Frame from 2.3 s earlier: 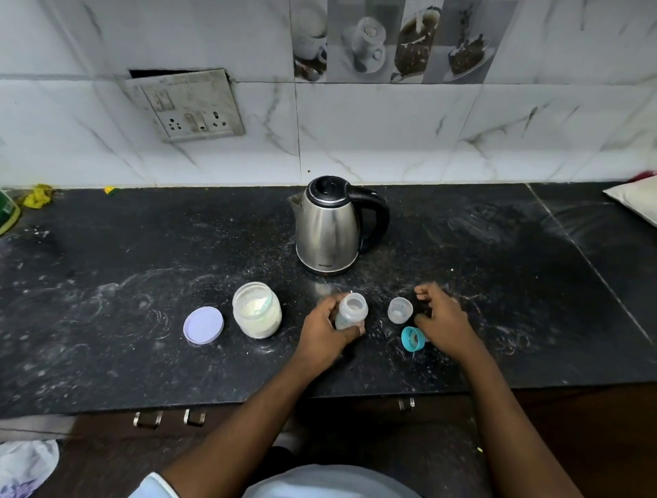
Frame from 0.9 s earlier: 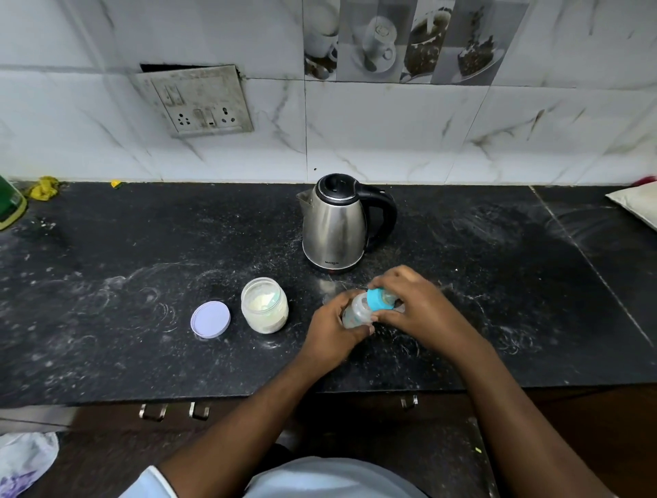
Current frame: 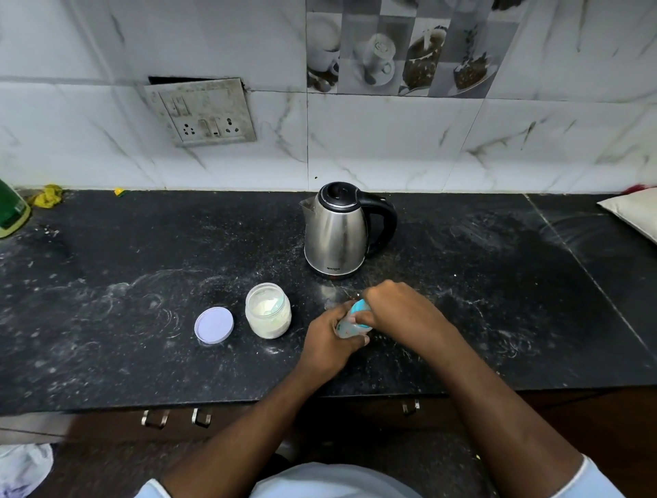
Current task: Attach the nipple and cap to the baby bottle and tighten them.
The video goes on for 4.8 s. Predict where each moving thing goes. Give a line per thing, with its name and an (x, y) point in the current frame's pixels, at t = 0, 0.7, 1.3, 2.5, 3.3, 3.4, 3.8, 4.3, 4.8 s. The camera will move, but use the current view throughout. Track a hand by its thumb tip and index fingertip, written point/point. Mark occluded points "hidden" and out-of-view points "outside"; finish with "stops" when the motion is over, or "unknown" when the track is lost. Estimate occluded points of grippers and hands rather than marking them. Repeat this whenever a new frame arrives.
clear baby bottle: (349, 325) (354, 325) (356, 324) (356, 325) (364, 325) (367, 327) (374, 326) (366, 322) (360, 320)
nipple with blue screw ring: (360, 311) (367, 310) (369, 309) (368, 307) (371, 302) (372, 304) (383, 293) (374, 292) (377, 294)
left hand: (367, 340)/(359, 313) (373, 335)/(367, 307) (375, 336)/(368, 300) (376, 335)/(368, 306) (377, 332)/(372, 301) (378, 331)/(371, 298) (380, 332)/(381, 306) (379, 325)/(378, 299) (381, 328)/(376, 301)
right hand: (354, 317)/(373, 310) (349, 308)/(388, 304) (361, 311)/(377, 302) (368, 316)/(370, 303) (359, 311)/(354, 274) (363, 290)/(364, 274) (362, 302)/(375, 300) (355, 301)/(370, 287) (358, 295)/(381, 292)

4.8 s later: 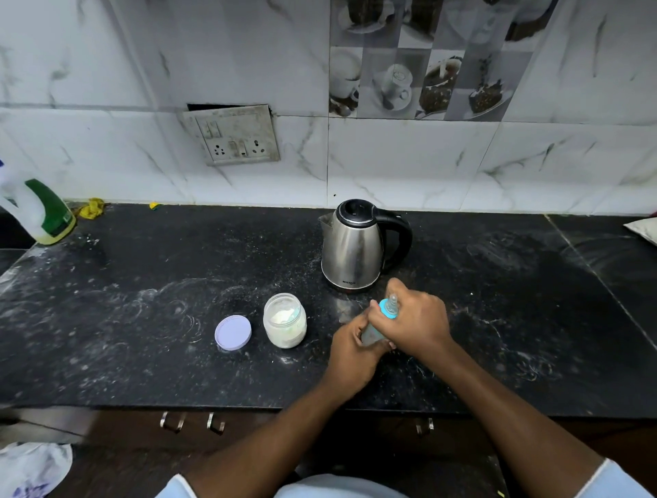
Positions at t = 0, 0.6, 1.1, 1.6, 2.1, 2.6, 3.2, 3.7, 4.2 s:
nipple with blue screw ring: (390, 306) (377, 301) (378, 303) (383, 306) (383, 303) (385, 306) (379, 307) stops
clear plastic bottle cap: hidden hidden hidden hidden hidden hidden (420, 330) (420, 324) (395, 282)
left hand: (394, 341)/(389, 314) (389, 326)/(378, 293) (388, 331)/(382, 301) (391, 339)/(387, 308) (392, 335)/(386, 311) (393, 335)/(386, 309) (388, 336)/(378, 306) stops
right hand: (372, 307)/(394, 304) (371, 321)/(386, 301) (365, 322)/(392, 305) (361, 318)/(389, 301) (362, 305)/(391, 299) (368, 309)/(392, 304) (420, 333)/(427, 313) (422, 323)/(413, 310) (393, 298)/(400, 260)

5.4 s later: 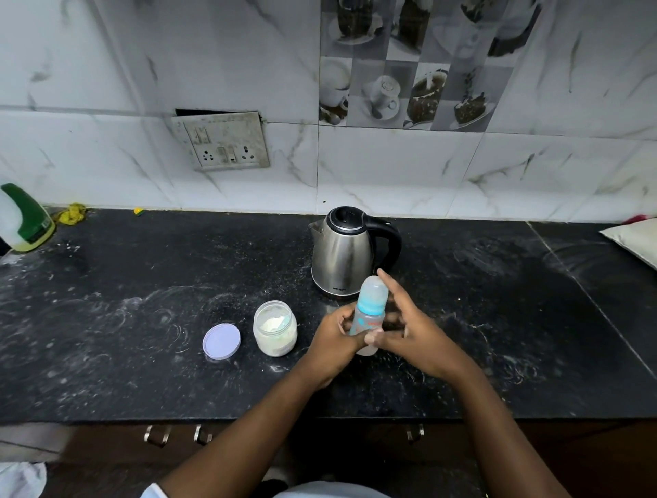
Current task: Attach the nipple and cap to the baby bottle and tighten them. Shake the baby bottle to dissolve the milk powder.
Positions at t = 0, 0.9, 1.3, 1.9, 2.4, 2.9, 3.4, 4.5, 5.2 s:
clear baby bottle: (365, 330) (366, 343) (362, 342) (371, 338) (371, 342) (372, 332) (370, 344) (396, 318) (389, 327)
nipple with blue screw ring: (371, 305) (372, 312) (372, 322) (380, 316) (380, 321) (379, 306) (378, 314) (414, 295) (398, 303)
clear plastic bottle cap: (374, 291) (376, 297) (379, 309) (387, 296) (388, 303) (383, 291) (382, 300) (424, 282) (402, 288)
left hand: (384, 331)/(379, 307) (379, 331)/(376, 310) (378, 342)/(371, 314) (388, 331)/(381, 305) (389, 335)/(383, 310) (386, 326)/(378, 298) (376, 326)/(374, 310) (360, 392)/(337, 350) (360, 392)/(337, 348)
right hand: (367, 338)/(378, 273) (374, 346)/(379, 284) (383, 317)/(367, 291) (366, 296)/(398, 298) (372, 307)/(395, 304) (375, 344)/(383, 274) (365, 350)/(382, 284) (395, 320)/(426, 270) (384, 330)/(412, 271)

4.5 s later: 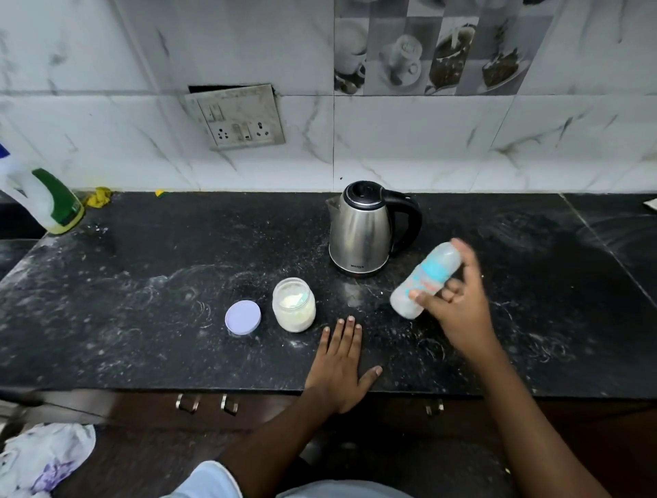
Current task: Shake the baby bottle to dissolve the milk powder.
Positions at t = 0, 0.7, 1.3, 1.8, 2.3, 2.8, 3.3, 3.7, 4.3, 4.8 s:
clear baby bottle: (416, 294) (408, 303) (406, 297) (413, 291) (407, 301) (408, 302) (416, 289) (405, 305) (418, 290) (421, 284)
nipple with blue screw ring: (434, 270) (417, 279) (430, 272) (437, 265) (420, 269) (422, 270) (435, 261) (418, 272) (440, 259) (445, 255)
clear plastic bottle cap: (446, 257) (422, 263) (441, 261) (449, 252) (426, 255) (429, 255) (446, 247) (425, 257) (451, 248) (457, 242)
right hand: (414, 296)/(448, 244) (403, 306)/(433, 245) (406, 300)/(440, 249) (414, 294)/(446, 242) (408, 296)/(433, 237) (413, 297)/(433, 240) (421, 286)/(448, 234) (409, 297)/(429, 240) (420, 291)/(448, 238) (426, 286)/(454, 231)

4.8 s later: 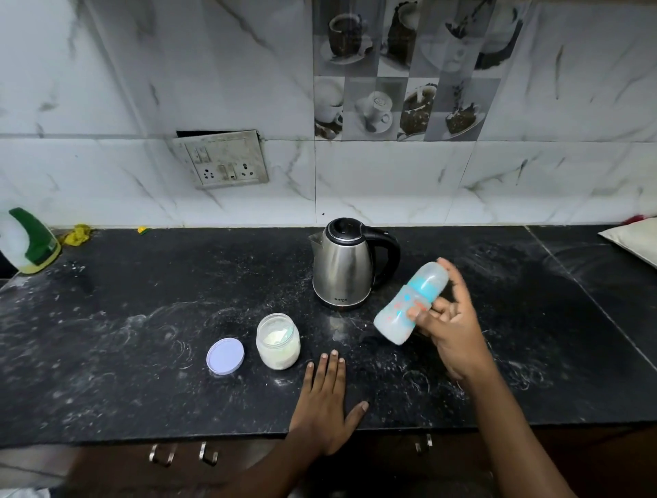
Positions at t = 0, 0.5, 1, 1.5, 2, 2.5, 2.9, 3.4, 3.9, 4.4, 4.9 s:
clear baby bottle: (401, 316) (408, 313) (405, 320) (407, 327) (400, 337) (401, 350) (409, 325) (403, 327) (401, 322) (403, 312) (402, 308)
nipple with blue screw ring: (422, 287) (431, 285) (424, 289) (425, 294) (415, 303) (410, 313) (429, 295) (422, 296) (421, 292) (425, 285) (427, 282)
clear plastic bottle cap: (432, 275) (442, 273) (433, 275) (433, 279) (422, 289) (415, 296) (440, 282) (432, 283) (430, 279) (437, 274) (438, 272)
left hand: (366, 402)/(339, 358) (366, 402)/(338, 358) (364, 402)/(337, 358) (365, 403)/(338, 358) (366, 402)/(337, 360) (366, 403)/(336, 359) (365, 402)/(336, 356) (363, 401)/(334, 371) (365, 403)/(338, 358) stops
right hand: (406, 318)/(429, 265) (413, 314)/(439, 263) (410, 320)/(430, 264) (411, 324)/(430, 268) (405, 332)/(424, 275) (405, 342)/(416, 279) (415, 323)/(439, 271) (408, 325)/(432, 271) (405, 318)/(430, 267) (408, 311)/(432, 266) (404, 308)/(432, 261)

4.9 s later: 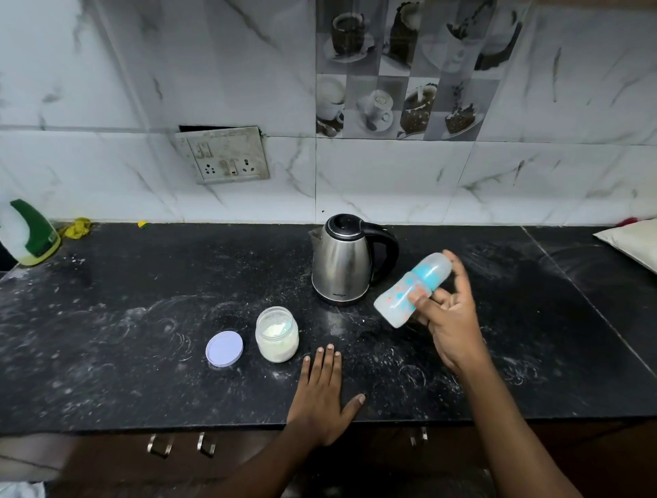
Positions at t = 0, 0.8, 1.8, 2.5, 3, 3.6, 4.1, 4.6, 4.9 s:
clear baby bottle: (400, 301) (378, 329) (379, 336) (378, 334) (382, 335) (395, 309) (393, 305) (393, 307) (393, 311)
nipple with blue screw ring: (425, 276) (390, 296) (389, 300) (388, 298) (392, 299) (417, 279) (413, 274) (413, 277) (414, 281)
clear plastic bottle cap: (436, 266) (397, 281) (394, 285) (392, 283) (397, 284) (427, 268) (422, 261) (422, 265) (424, 268)
right hand: (403, 301)/(431, 256) (382, 322)/(399, 268) (385, 324)/(398, 268) (384, 320)/(397, 266) (386, 325)/(399, 268) (399, 306)/(425, 259) (397, 302)/(419, 251) (397, 304)/(420, 255) (397, 306)/(422, 257)

